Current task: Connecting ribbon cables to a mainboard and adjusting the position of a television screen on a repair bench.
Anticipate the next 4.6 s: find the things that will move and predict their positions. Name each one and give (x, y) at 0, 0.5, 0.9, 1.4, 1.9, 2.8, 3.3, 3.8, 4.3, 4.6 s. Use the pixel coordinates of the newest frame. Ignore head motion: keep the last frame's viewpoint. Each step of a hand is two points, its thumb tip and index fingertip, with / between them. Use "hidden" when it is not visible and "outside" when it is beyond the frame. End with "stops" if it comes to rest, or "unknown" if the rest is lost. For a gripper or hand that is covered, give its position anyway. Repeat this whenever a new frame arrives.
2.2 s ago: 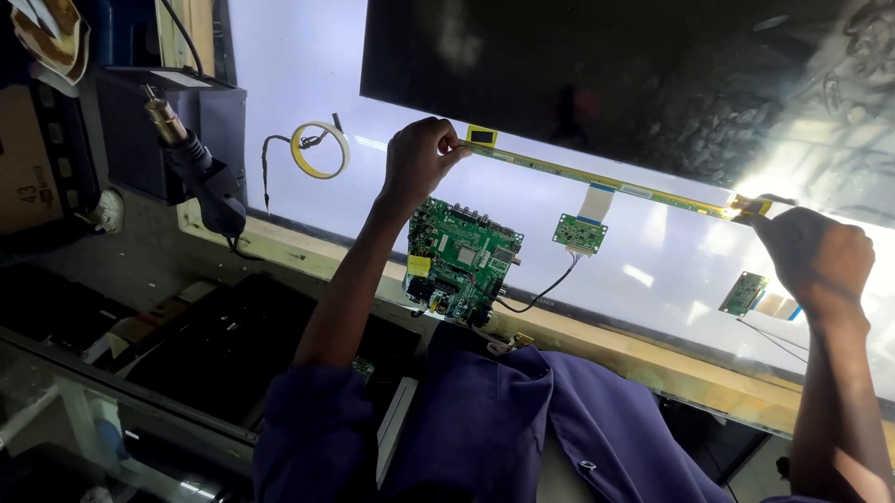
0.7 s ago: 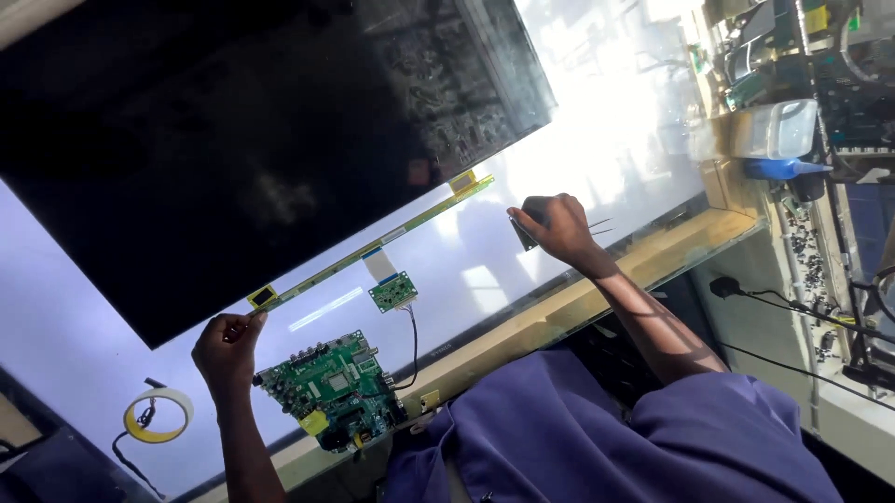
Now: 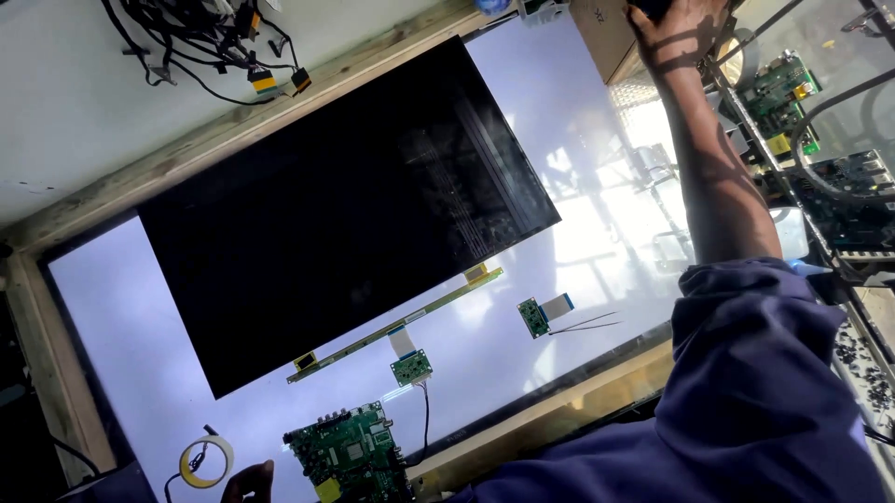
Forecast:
black smartphone: hidden (672, 6) (578, 292) (499, 462) (502, 429) (604, 121) hidden hidden hidden hidden

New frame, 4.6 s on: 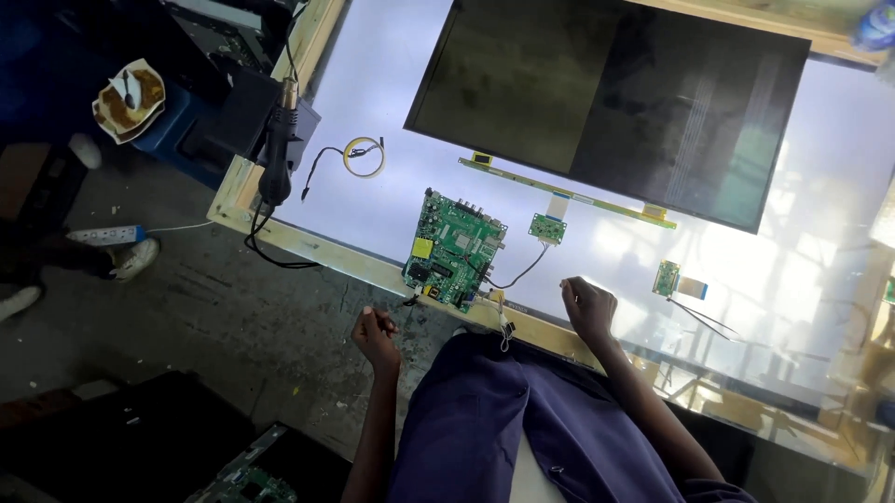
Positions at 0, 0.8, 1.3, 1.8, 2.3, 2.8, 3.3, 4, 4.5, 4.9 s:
small green circuit board with white ribbon cable: (667, 278) (667, 278) (668, 290) (679, 238) (578, 339) (561, 379) (562, 400) (643, 297) (669, 290) (679, 288)
left hand: (365, 307)/(389, 316) (418, 403)/(413, 405) (435, 385)/(439, 385) (457, 379)/(457, 384) (496, 381)/(482, 413) (544, 386)/(543, 387) (525, 402)/(560, 383) (558, 359)/(562, 347) (584, 339)/(589, 331) (584, 314)/(589, 317)
right hand: (565, 282)/(563, 288) (565, 288)/(565, 292) (648, 298)/(682, 296) (676, 259)/(701, 228) (616, 332)/(555, 328) (596, 359)/(546, 329) (576, 317)/(565, 316) (639, 294)/(643, 305) (663, 285)/(676, 276) (647, 248)/(660, 224)

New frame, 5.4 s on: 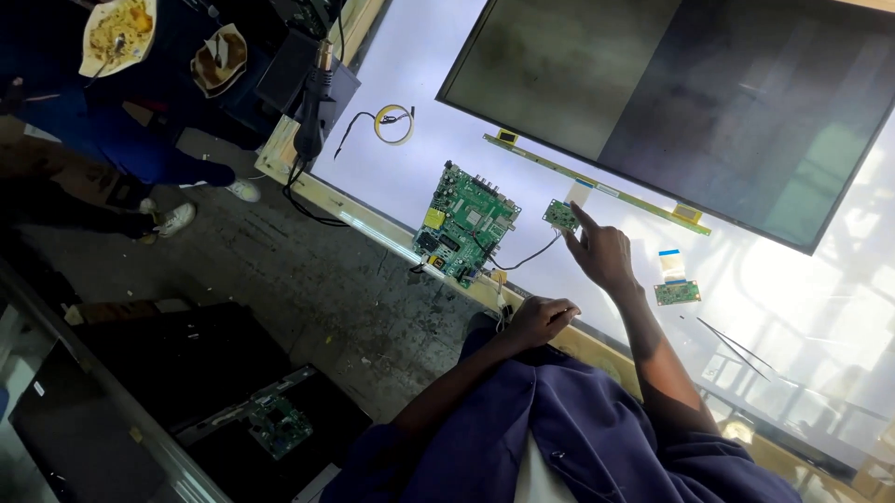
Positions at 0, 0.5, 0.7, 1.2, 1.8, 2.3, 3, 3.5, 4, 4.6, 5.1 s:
right hand: (569, 235)/(571, 211) (577, 255)/(579, 229) (585, 252)/(623, 217) (587, 249)/(630, 217) (586, 250)/(626, 217) (587, 250)/(624, 216) (585, 250)/(622, 216) (587, 249)/(620, 215) (767, 245)/(784, 227) (835, 251)/(888, 248) (831, 257)/(891, 253)

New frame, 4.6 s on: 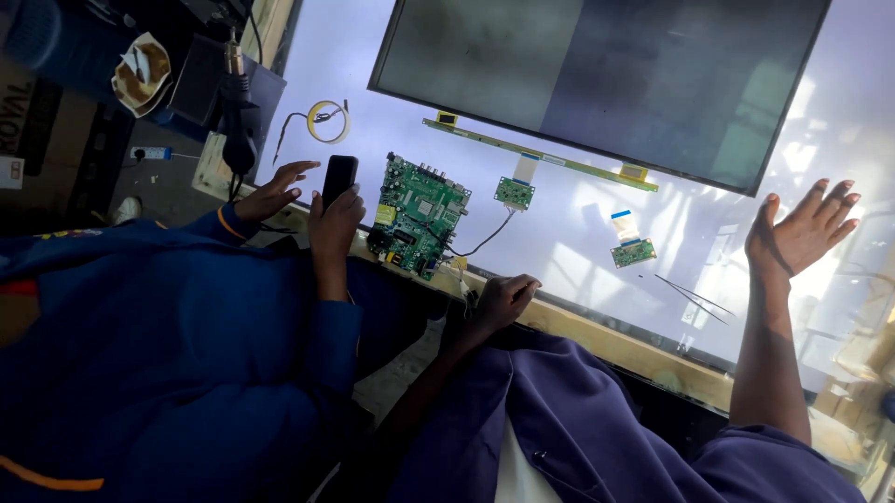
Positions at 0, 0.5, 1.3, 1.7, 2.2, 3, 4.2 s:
left hand: (534, 285)/(537, 288) (534, 285)/(536, 287) (536, 281)/(528, 296) (517, 220)/(540, 215) (532, 280)/(524, 298) (534, 280)/(525, 298) (521, 227)/(520, 243)

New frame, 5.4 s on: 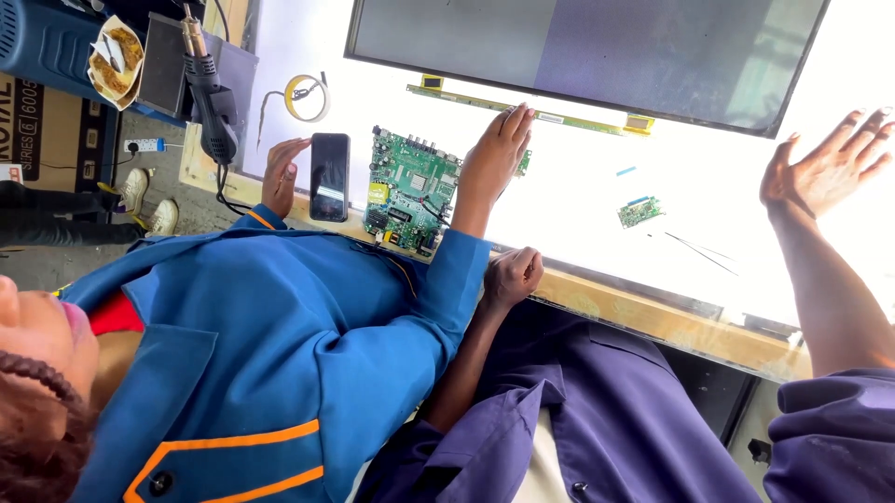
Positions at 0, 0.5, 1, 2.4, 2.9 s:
left hand: (535, 252)/(528, 271) (536, 253)/(529, 270) (536, 250)/(529, 269) (536, 250)/(527, 270) (616, 238)/(631, 218)

